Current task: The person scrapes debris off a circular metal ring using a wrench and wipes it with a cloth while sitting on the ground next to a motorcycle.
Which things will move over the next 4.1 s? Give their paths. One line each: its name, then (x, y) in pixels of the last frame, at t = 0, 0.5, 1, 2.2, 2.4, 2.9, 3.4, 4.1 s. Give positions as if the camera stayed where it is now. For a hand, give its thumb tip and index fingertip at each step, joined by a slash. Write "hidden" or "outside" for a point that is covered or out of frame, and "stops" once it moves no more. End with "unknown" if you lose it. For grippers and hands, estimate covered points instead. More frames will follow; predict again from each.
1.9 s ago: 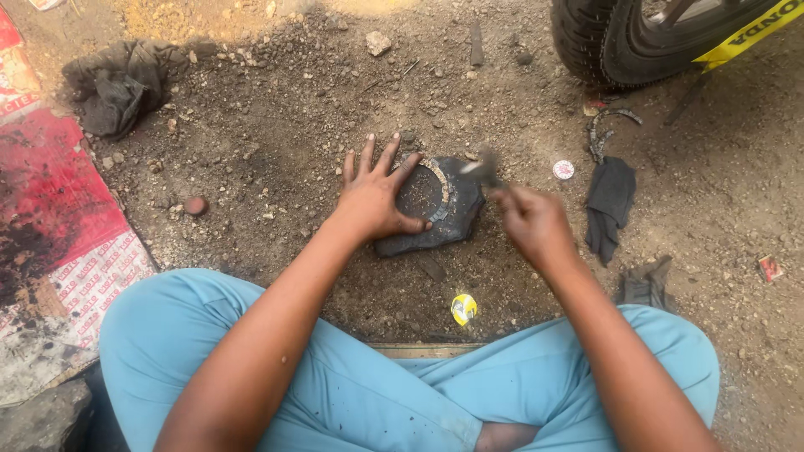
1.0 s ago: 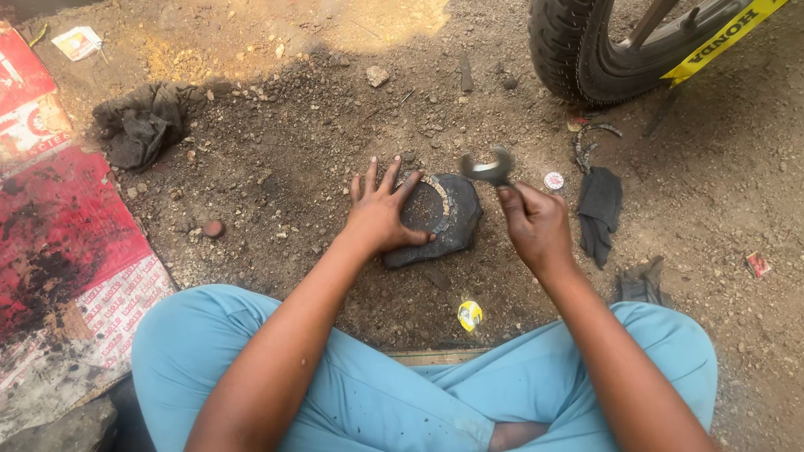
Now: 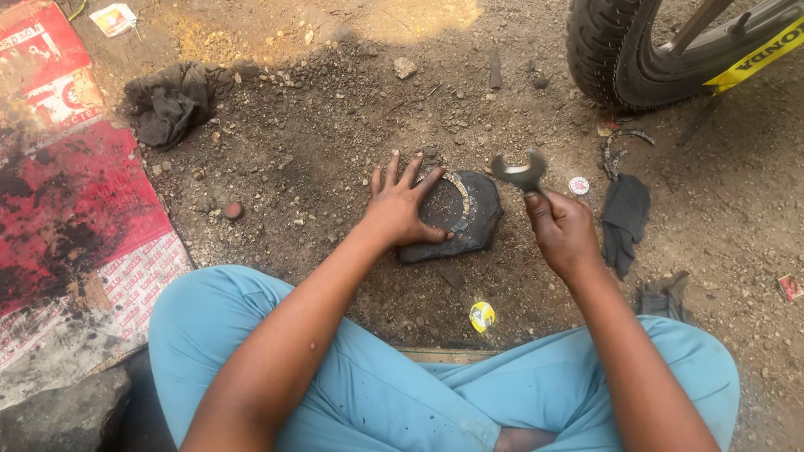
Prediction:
steel open-ended wrench: (533, 190) (508, 224) (520, 195) (518, 201) (504, 222) (513, 199) (516, 216) (548, 180)
left hand: (446, 244)/(440, 168) (446, 244)/(440, 167) (444, 243)/(437, 166) (443, 240)/(438, 164) (445, 242)/(440, 165) (447, 240)/(442, 164) (446, 238)/(439, 162) (452, 245)/(436, 152)
right hand: (525, 196)/(528, 220) (496, 222)/(516, 242) (517, 201)/(516, 222) (518, 199)/(517, 216) (495, 219)/(513, 233) (511, 195)/(527, 217) (505, 215)/(521, 227) (545, 180)/(546, 208)

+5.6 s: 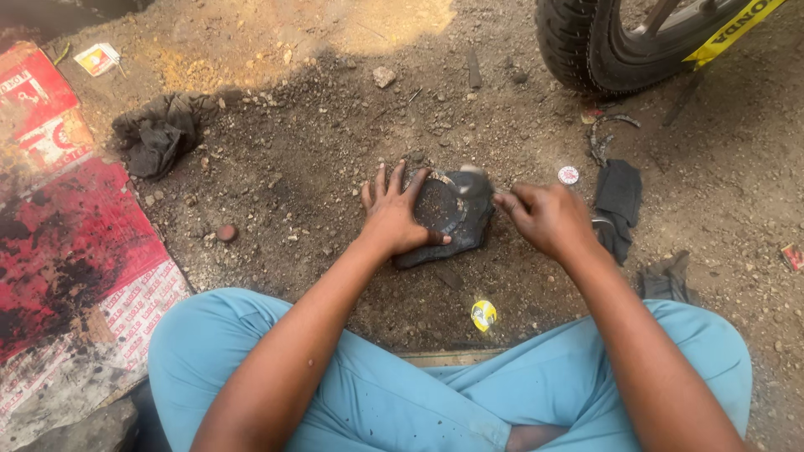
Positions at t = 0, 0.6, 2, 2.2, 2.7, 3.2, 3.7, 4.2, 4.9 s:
steel open-ended wrench: (505, 200) (517, 202) (516, 198) (498, 221) (522, 206) (508, 228) (522, 208) (504, 223) (502, 213)
right hand: (503, 202)/(519, 225) (511, 208)/(513, 218) (507, 201)/(524, 214) (486, 228)/(500, 230) (506, 208)/(522, 223) (493, 232)/(507, 237) (502, 210)/(505, 225) (481, 234)/(503, 231) (488, 222)/(499, 218)

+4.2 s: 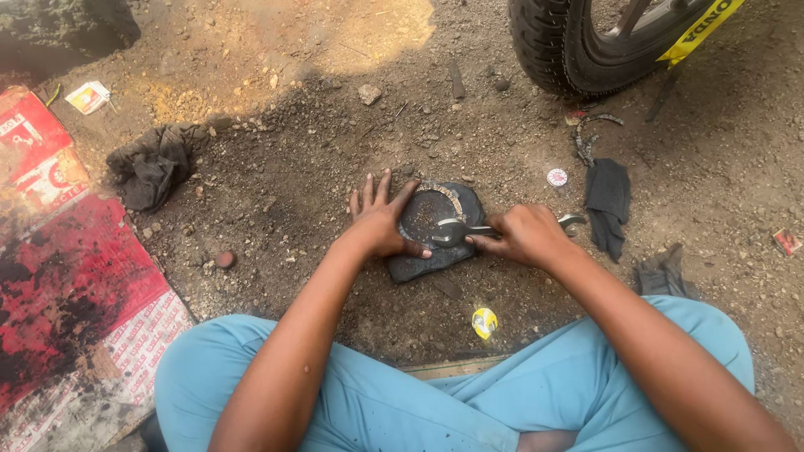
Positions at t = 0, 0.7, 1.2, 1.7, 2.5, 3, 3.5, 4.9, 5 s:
right hand: (474, 243)/(495, 238) (480, 230)/(490, 225) (478, 239)/(488, 238) (483, 227)/(502, 231) (482, 231)/(490, 240) (479, 250)/(500, 246) (494, 219)/(495, 232) (498, 226)/(498, 233) (487, 237)/(502, 244)

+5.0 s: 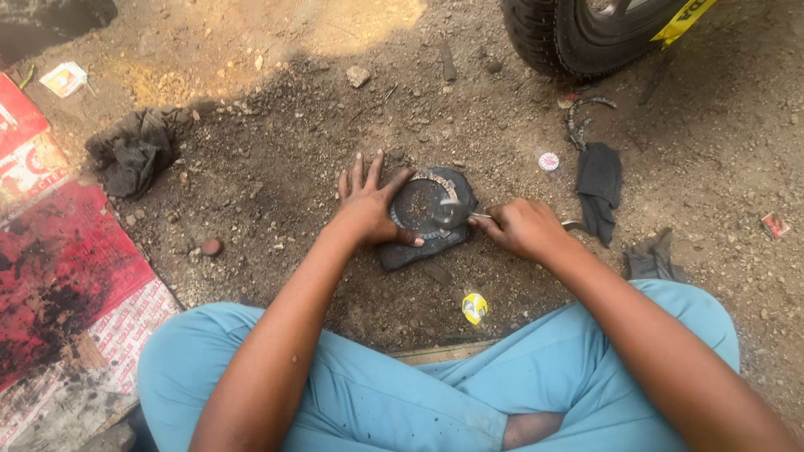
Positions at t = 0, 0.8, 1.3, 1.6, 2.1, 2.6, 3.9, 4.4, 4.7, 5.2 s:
steel open-ended wrench: (490, 218) (499, 177) (494, 218) (489, 220) (499, 184) (490, 220) (493, 216) (511, 185) (522, 171) (495, 210)
right hand: (474, 221)/(490, 228) (491, 178)/(495, 201) (478, 222)/(493, 230) (474, 221)/(485, 228) (481, 187)/(484, 199) (472, 223)/(486, 231) (480, 222)/(492, 222) (502, 184)/(492, 201) (515, 161)/(522, 197) (487, 210)/(491, 212)

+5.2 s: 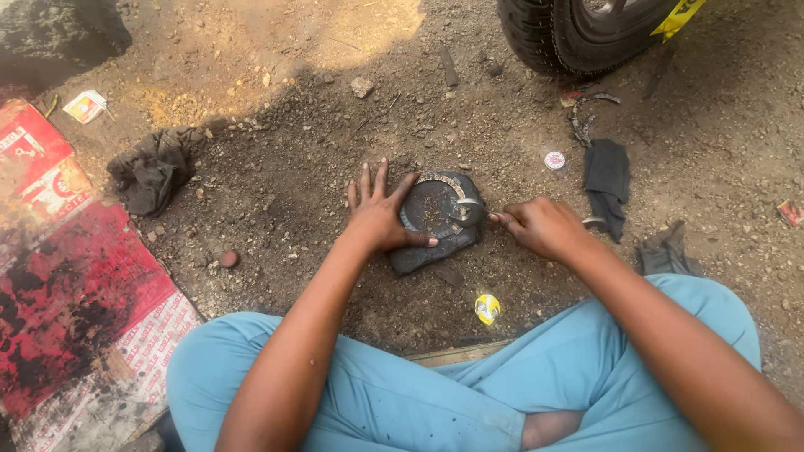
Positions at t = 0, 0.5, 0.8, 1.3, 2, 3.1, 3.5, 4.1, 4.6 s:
steel open-ended wrench: (505, 218) (512, 175) (522, 177) (510, 187) (522, 194) (483, 185) (475, 210) (481, 205) (555, 196)
left hand: (436, 250)/(415, 174) (435, 252)/(410, 178) (442, 249)/(390, 178) (429, 250)/(410, 174) (443, 243)/(389, 178) (453, 243)/(408, 178) (455, 242)/(409, 180) (458, 244)/(411, 182) (379, 176)/(335, 152)
right hand: (497, 219)/(501, 221) (508, 180)/(520, 205) (510, 181)/(527, 192) (505, 195)/(513, 192) (521, 202)/(526, 200) (498, 198)/(470, 161) (493, 216)/(465, 180) (490, 206)/(468, 176) (541, 181)/(539, 185)

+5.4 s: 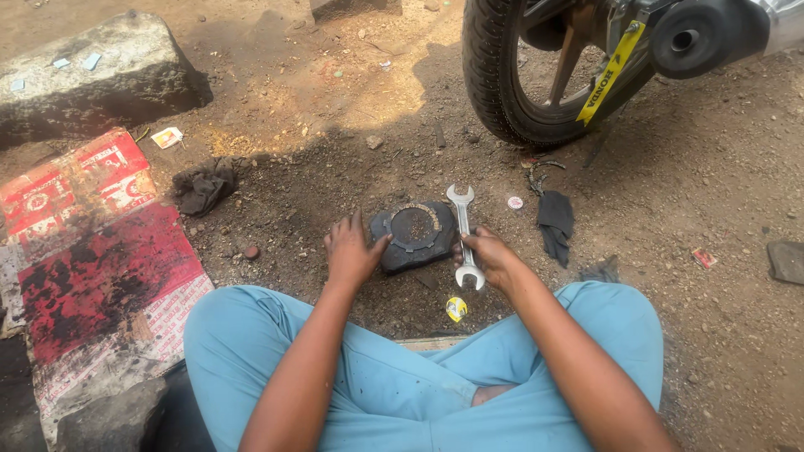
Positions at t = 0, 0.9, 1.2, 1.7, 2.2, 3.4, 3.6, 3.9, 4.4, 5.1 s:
steel open-ended wrench: (465, 236) (427, 191) (428, 195) (423, 205) (424, 193) (493, 179) (497, 241) (482, 232) (488, 263) (465, 242)
left hand: (389, 239)/(356, 211) (411, 244)/(384, 201) (412, 245)/(383, 203) (412, 244)/(383, 203) (414, 244)/(383, 203) (413, 248)/(382, 208) (386, 219)/(348, 203) (371, 240)/(341, 214) (357, 246)/(331, 223) (414, 248)/(385, 217)
right hand: (463, 235)/(461, 234) (431, 208)/(427, 183) (434, 207)/(422, 180) (425, 213)/(413, 187) (429, 202)/(417, 178) (491, 185)/(490, 176) (499, 228)/(496, 226) (482, 227)/(474, 227) (481, 256)/(478, 257) (464, 242)/(459, 252)

